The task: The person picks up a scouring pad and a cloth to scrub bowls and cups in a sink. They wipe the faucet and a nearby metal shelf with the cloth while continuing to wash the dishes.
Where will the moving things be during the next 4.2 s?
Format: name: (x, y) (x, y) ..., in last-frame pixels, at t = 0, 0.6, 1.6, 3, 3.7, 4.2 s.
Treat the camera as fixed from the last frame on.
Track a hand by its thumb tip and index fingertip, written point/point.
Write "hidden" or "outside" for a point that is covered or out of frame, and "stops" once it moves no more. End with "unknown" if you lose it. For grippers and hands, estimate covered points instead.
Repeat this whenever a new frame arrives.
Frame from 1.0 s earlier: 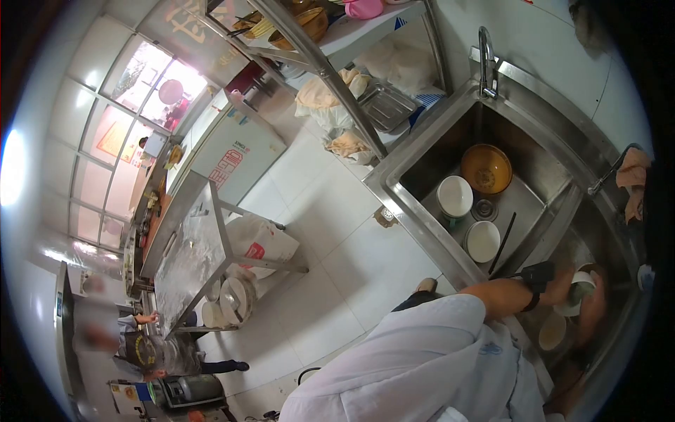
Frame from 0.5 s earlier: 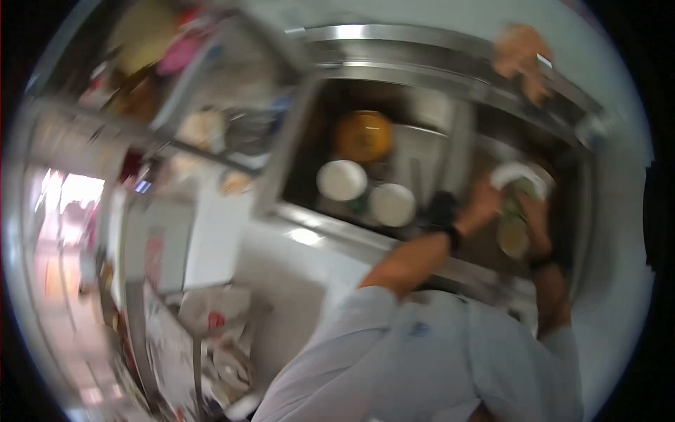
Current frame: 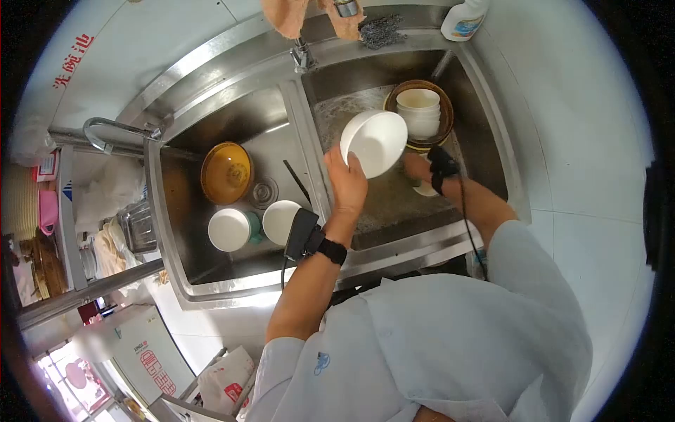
white bowl: (373, 142) (366, 136) (383, 166) (228, 229) stops
white bowl: (424, 186) (424, 186) (424, 186) (424, 186) (404, 191) (400, 188)
green scouring pad: (400, 151) (414, 153) hidden hidden (418, 184) (385, 164)
left hand: (351, 155)/(341, 139) (371, 157)/(376, 154) (348, 169)/(344, 167) (261, 221)/(254, 213) (329, 199)/(327, 191) (374, 178)/(370, 170)
right hand: (408, 168)/(400, 159) (424, 170)/(417, 147) (383, 191)/(377, 170) (395, 165)/(389, 154) (415, 176)/(410, 170) (403, 160)/(396, 156)

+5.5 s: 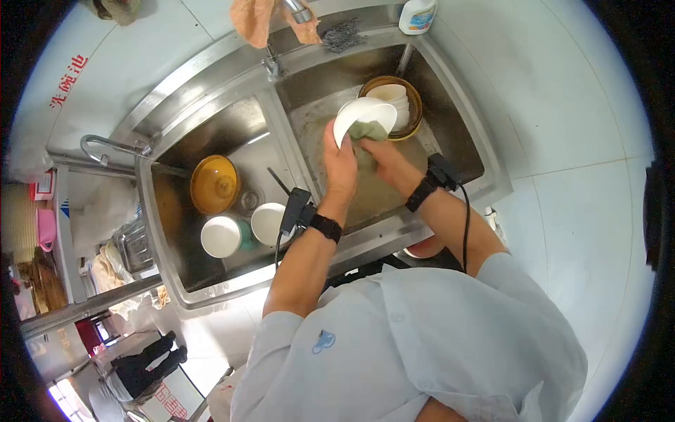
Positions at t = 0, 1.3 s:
white bowl: (363, 118) (359, 144)
green scouring pad: (368, 131) (382, 177)
left hand: (345, 134)/(338, 119) (358, 158)/(356, 159)
right hand: (360, 143)/(359, 136) (391, 140)/(373, 138)

